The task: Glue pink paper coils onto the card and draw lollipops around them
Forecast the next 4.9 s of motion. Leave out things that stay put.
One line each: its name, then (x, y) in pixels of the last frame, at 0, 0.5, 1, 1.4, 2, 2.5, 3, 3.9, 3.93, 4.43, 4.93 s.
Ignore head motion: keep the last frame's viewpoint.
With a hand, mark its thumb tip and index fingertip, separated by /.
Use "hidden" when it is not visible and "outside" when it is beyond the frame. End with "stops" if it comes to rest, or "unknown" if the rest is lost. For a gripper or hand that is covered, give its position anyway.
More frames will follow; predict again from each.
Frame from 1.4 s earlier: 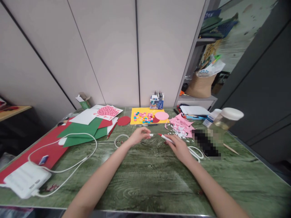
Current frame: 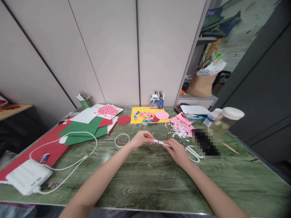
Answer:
white marker pen: (165, 144) (165, 144) (164, 145) (164, 144) (163, 145) (163, 146) (162, 147) (160, 128) (161, 121) (160, 91) (159, 97)
white marker cap: (156, 140) (156, 141) (155, 140) (155, 141) (155, 141) (156, 142) (156, 143) (154, 120) (157, 113) (163, 86) (160, 92)
left hand: (155, 142)/(154, 140) (155, 141)/(153, 139) (155, 142)/(153, 139) (155, 140)/(153, 139) (155, 140)/(153, 140) (155, 141)/(153, 140) (156, 142)/(154, 141) (148, 130)/(148, 131) (147, 130)/(148, 131) (148, 135)/(150, 136) (149, 137)/(151, 137)
right hand: (166, 146)/(163, 144) (166, 146)/(162, 143) (166, 146)/(163, 144) (165, 146)/(162, 144) (165, 147)/(161, 145) (164, 147)/(161, 146) (163, 148)/(160, 147) (156, 119)/(154, 118) (157, 114)/(156, 113) (161, 87)/(163, 85) (160, 93)/(161, 90)

